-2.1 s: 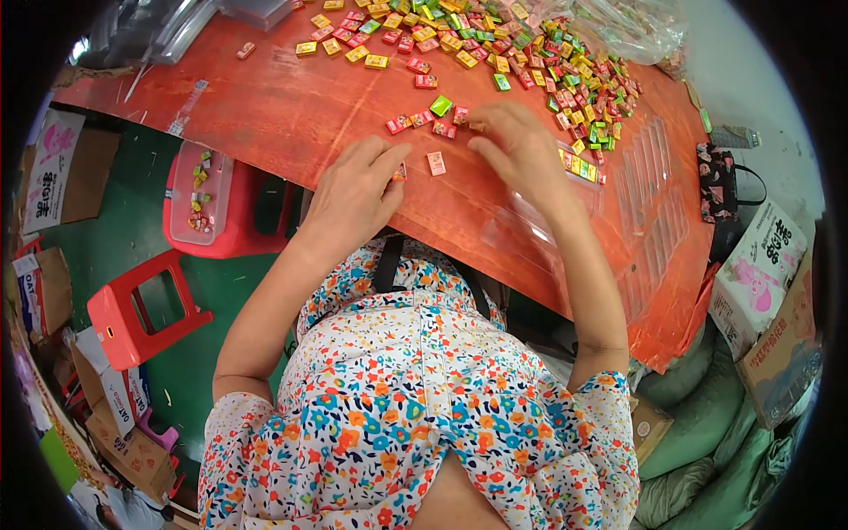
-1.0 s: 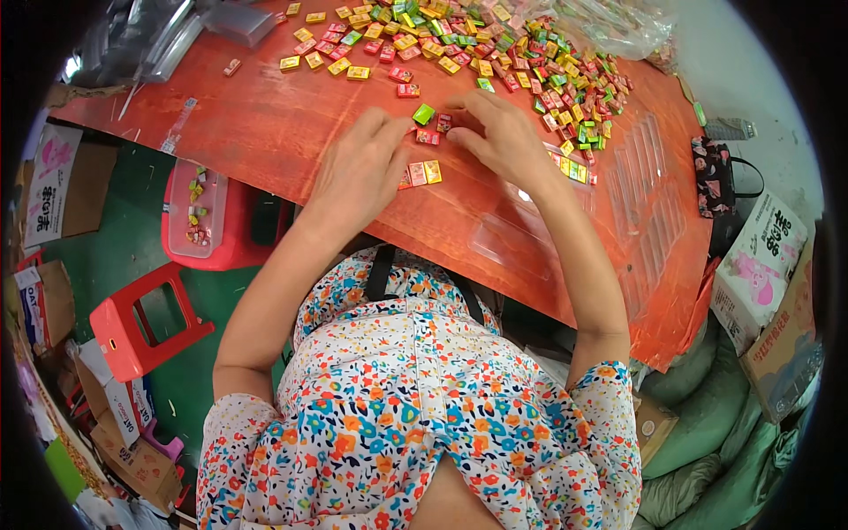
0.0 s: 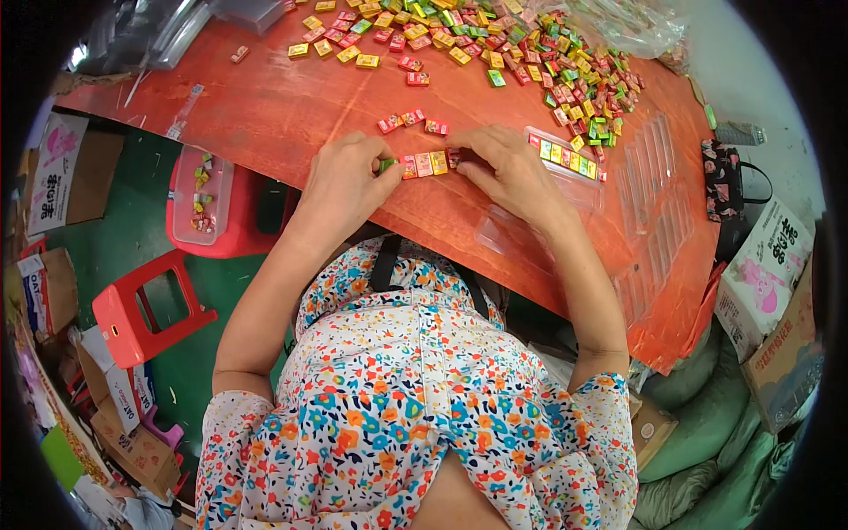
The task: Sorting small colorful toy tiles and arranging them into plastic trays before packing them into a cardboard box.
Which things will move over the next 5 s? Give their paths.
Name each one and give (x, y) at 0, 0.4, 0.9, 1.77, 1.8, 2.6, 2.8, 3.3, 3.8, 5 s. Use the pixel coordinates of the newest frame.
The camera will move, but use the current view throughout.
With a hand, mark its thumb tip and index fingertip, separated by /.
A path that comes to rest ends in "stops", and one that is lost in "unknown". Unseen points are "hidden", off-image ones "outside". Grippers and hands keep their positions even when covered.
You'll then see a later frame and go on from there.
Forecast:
pale pink tile: (424, 164) (424, 164) (424, 164) (424, 164) (424, 164) (424, 164) (419, 164) (453, 164) (564, 177) hidden
red tile: (408, 167) (408, 167) (408, 167) (408, 167) (408, 167) (408, 167) (401, 167) (421, 165) (541, 173) hidden
yellow tile: (439, 163) (439, 163) (439, 163) (439, 163) (439, 163) (439, 163) (432, 163) (449, 162) (560, 179) hidden
red tile: (453, 158) (462, 158) (449, 163) (449, 163) (449, 163) (449, 163) (444, 160) (442, 159) (555, 177) hidden
green tile: (497, 78) (497, 78) (497, 80) (463, 160) (463, 160) (463, 160) (458, 158) (456, 160) (566, 181) hidden
yellow tile: hidden hidden hidden hidden hidden (489, 131) (472, 153) hidden hidden hidden
clear plastic tray: (570, 192) (570, 192) (570, 192) (570, 192) (570, 192) (570, 192) (570, 192) (570, 192) (570, 192) (557, 168)
left hand: (393, 166)/(381, 162) (398, 176)/(390, 151) (394, 195)/(385, 149) (391, 194)/(383, 150) (392, 194)/(384, 149) (399, 193)/(390, 152) (401, 191)/(394, 150) (410, 175)/(404, 150) (525, 179)/(518, 159) (515, 252)/(537, 175)
right hand: (464, 163)/(453, 138) (470, 163)/(459, 138) (494, 86)/(495, 72) (471, 146)/(469, 118) (470, 135)/(468, 109) (483, 144)/(486, 126) (471, 168)/(473, 137) (459, 171)/(455, 144) (563, 189)/(564, 167) (536, 233)/(550, 176)

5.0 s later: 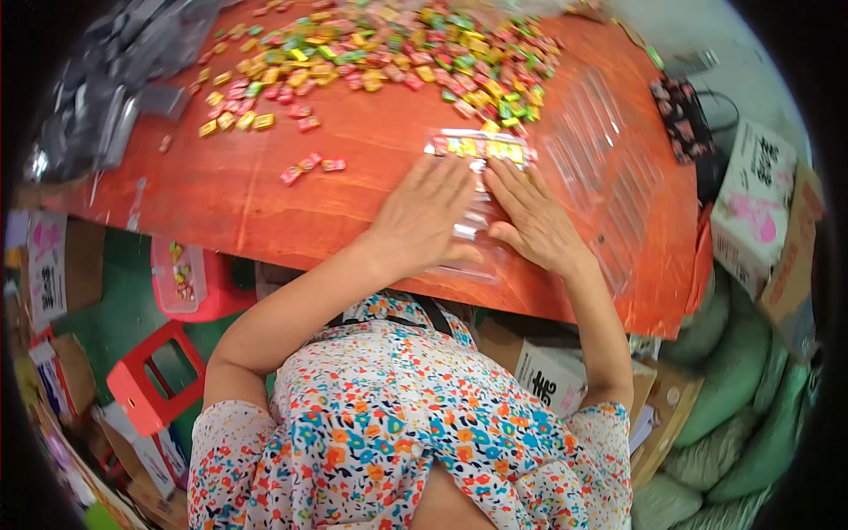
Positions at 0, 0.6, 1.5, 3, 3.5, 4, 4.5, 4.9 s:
yellow tile: hidden hidden (304, 129) (302, 128) (356, 185) stops
pink tile: hidden hidden hidden hidden (333, 114) (319, 158) (308, 208) hidden
clear plastic tray: (480, 164) (485, 171) (496, 183) stops
left hand: (469, 257)/(472, 175) (364, 204)/(344, 148) (314, 196)/(310, 172) (275, 147)/(276, 123) (329, 196)/(320, 197) (348, 111)/(333, 106) (310, 211)/(305, 197) (320, 213)/(312, 195)
right hand: (485, 232)/(487, 171) (311, 107)/(299, 75) (338, 166)/(331, 149) (313, 129)/(308, 110) (368, 193)/(346, 174) (372, 115)/(371, 98) (384, 182)/(364, 163) (379, 188)/(361, 161)

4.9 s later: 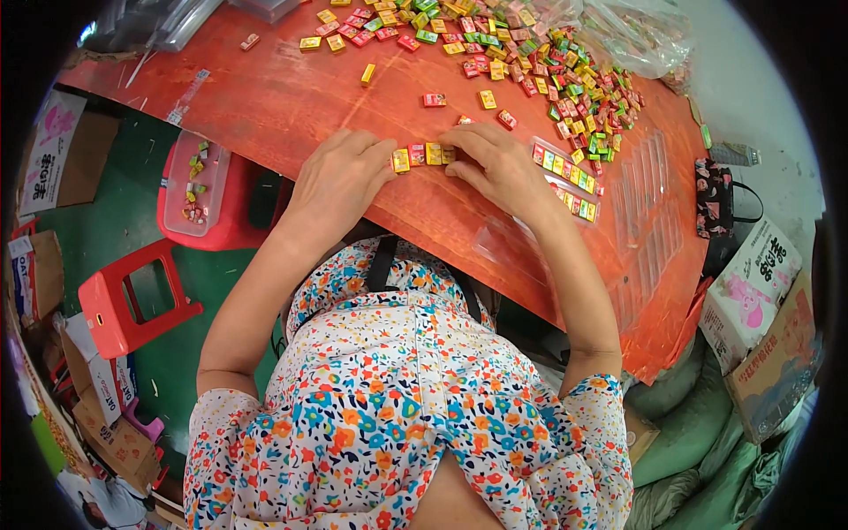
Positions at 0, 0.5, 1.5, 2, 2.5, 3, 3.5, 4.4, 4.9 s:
red tile: (417, 155) (417, 155) (417, 155) (417, 155) (417, 155) (417, 155) (417, 155) (421, 155) (466, 150)
yellow tile: (433, 154) (433, 154) (433, 154) (433, 154) (433, 154) (433, 154) (433, 154) (438, 154) (483, 154)
yellow tile: (400, 160) (400, 160) (400, 160) (400, 160) (400, 160) (400, 160) (400, 160) (408, 158) (456, 153)
pink tile: hidden hidden (388, 159) (388, 159) (388, 159) (388, 159) (388, 159) (391, 160) (445, 155)
green tile: hidden hidden (424, 76) (396, 74) (372, 158) (372, 157) (374, 162) (374, 166) (424, 159)
yellow tile: hidden hidden hidden hidden (461, 146) (451, 150) (451, 150) (452, 150) (492, 156)
red tile: hidden hidden (468, 124) (468, 124) (468, 124) (468, 124) (468, 124) (467, 149) hidden
left hand: (389, 170)/(387, 150) (392, 178)/(390, 153) (396, 76)/(398, 70) (391, 80)/(388, 72) (380, 172)/(357, 162) (384, 166)/(368, 134) (383, 186)/(372, 145) (389, 179)/(381, 146) (446, 164)/(441, 140)
right hand: (451, 167)/(444, 135) (477, 141)/(474, 110) (463, 46)/(464, 36) (414, 54)/(412, 38) (452, 157)/(456, 134) (487, 109)/(486, 86) (476, 157)/(472, 137) (468, 164)/(465, 134) (493, 165)/(493, 141)

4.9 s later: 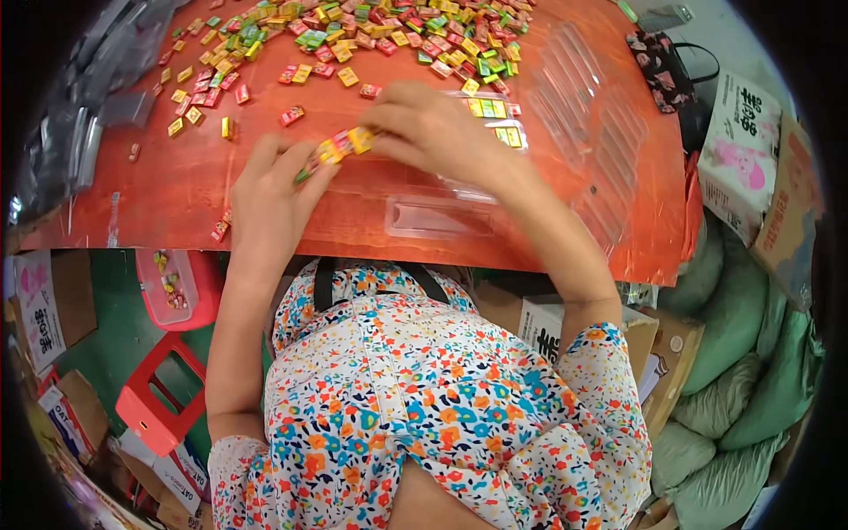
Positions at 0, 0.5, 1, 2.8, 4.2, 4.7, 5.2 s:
red tile: (343, 143) (446, 175) (444, 178) hidden hidden hidden hidden
yellow tile: (358, 139) (461, 179) (456, 182) hidden hidden hidden hidden
yellow tile: (330, 152) (432, 174) (429, 175) hidden hidden hidden hidden
yellow tile: (368, 135) (474, 181) hidden hidden hidden hidden hidden
yellow tile: hidden hidden hidden hidden (336, 165) (325, 182) (325, 182)
left hand: (328, 167)/(315, 147) (423, 187)/(424, 162) (418, 244)/(414, 160) (245, 178)/(238, 140) (323, 203)/(303, 185) (329, 199)/(309, 173) (244, 185)/(240, 172)
right hand: (377, 143)/(367, 120) (470, 193)/(468, 162) (446, 224)/(456, 161) (346, 168)/(320, 134) (360, 166)/(361, 142) (359, 158)/(346, 131) (361, 148)/(352, 127)

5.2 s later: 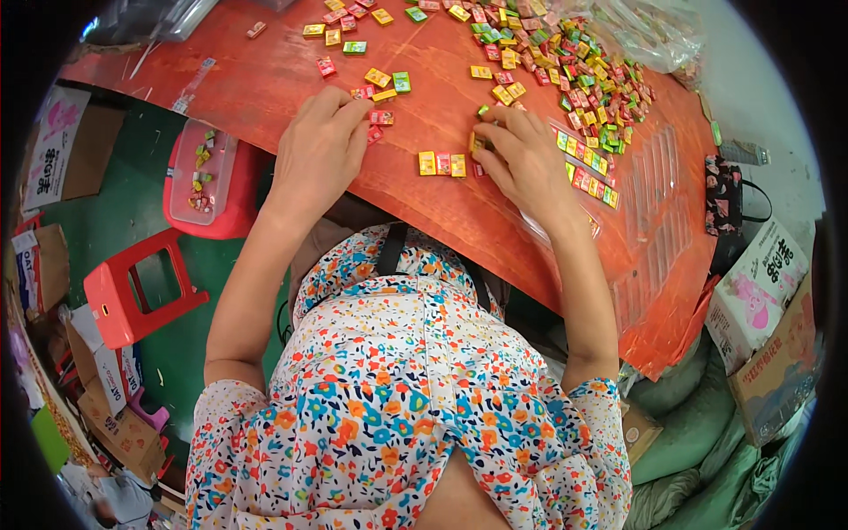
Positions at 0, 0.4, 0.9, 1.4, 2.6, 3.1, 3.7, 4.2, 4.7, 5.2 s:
yellow tile: (427, 163) (427, 163) (427, 163) (427, 163) (427, 163) (422, 161) (460, 145) (443, 153) hidden hidden
red tile: (443, 164) (443, 164) (443, 164) (443, 164) (443, 164) (436, 163) (469, 144) (455, 144) (434, 162) (438, 170)
yellow tile: (458, 166) (458, 166) (458, 166) (458, 166) (458, 166) (453, 164) (495, 152) (460, 167) stops
red tile: (478, 170) (478, 170) (478, 167) (474, 164) (474, 164) (467, 165) (479, 158) (486, 154) (466, 169) (475, 167)
yellow tile: hidden (504, 154) (504, 154) (504, 154) (504, 154) (483, 165) (487, 159) stops
green tile: (494, 135) (494, 135) (494, 135) (494, 135) (497, 143) (500, 168) (522, 160) (539, 154) (526, 157) (508, 161)
left hand: (363, 123)/(365, 108) (383, 119)/(372, 106) (397, 173)/(415, 145) (415, 180)/(424, 145) (430, 173)/(428, 135) (416, 184)/(412, 141) (453, 152)/(456, 128) (445, 164)/(446, 129) (431, 177)/(425, 150) (436, 187)/(430, 163)
right hand: (481, 149)/(482, 127) (506, 161)/(507, 142) (489, 175)/(487, 158) (495, 191)/(509, 172) (497, 151)/(497, 128) (500, 177)/(492, 145) (496, 161)/(494, 148) (514, 159)/(512, 135) (482, 173)/(476, 142) (483, 178)/(476, 147)

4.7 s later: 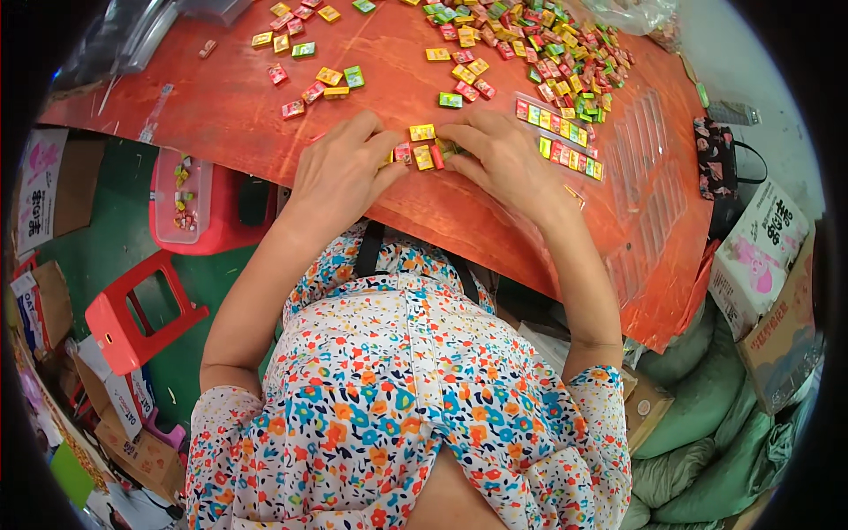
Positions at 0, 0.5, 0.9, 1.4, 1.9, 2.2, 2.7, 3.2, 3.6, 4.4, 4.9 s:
pale pink tile: hidden hidden hidden hidden hidden hidden hidden hidden (565, 154) (565, 154) (540, 154)
yellow tile: hidden hidden hidden (384, 166) (385, 165) (386, 165) (387, 164) (428, 148) hidden hidden hidden
red tile: (401, 154) (407, 162) (410, 161) (401, 161) (401, 161) (401, 161) (401, 161) (444, 144) (510, 201) hidden hidden
yellow tile: (423, 158) (423, 158) (423, 158) (423, 158) (423, 158) (423, 158) (423, 158) (467, 148) (526, 214) hidden hidden
red tile: (437, 156) (445, 154) (481, 132) (462, 151) (469, 152) (466, 153) (466, 155) (513, 201) (545, 236) (539, 234) (535, 232)
yellow tile: (459, 139) (459, 139) (459, 139) (459, 139) (434, 157) (434, 160) (436, 160) (475, 147) (527, 219) (520, 219) (515, 218)
green tile: (488, 138) (468, 146) (448, 153) (448, 153) (448, 153) (448, 153) (448, 153) (506, 154) (549, 231) (533, 228) (525, 226)
left hand: (401, 170)/(391, 143) (407, 180)/(397, 156) (409, 177)/(401, 155) (395, 187)/(385, 152) (431, 180)/(426, 147) (429, 179)/(424, 153) (379, 190)/(368, 142) (443, 159)/(438, 135) (501, 207)/(506, 187) (467, 276)/(513, 194) (486, 265)/(522, 188)
right hand: (455, 158)/(445, 127) (455, 164)/(443, 134) (486, 146)/(475, 115) (472, 164)/(468, 135) (470, 163)/(466, 133) (468, 166)/(462, 136) (455, 173)/(447, 133) (487, 165)/(488, 133) (524, 235)/(539, 208) (480, 262)/(521, 202) (544, 184)/(566, 143)

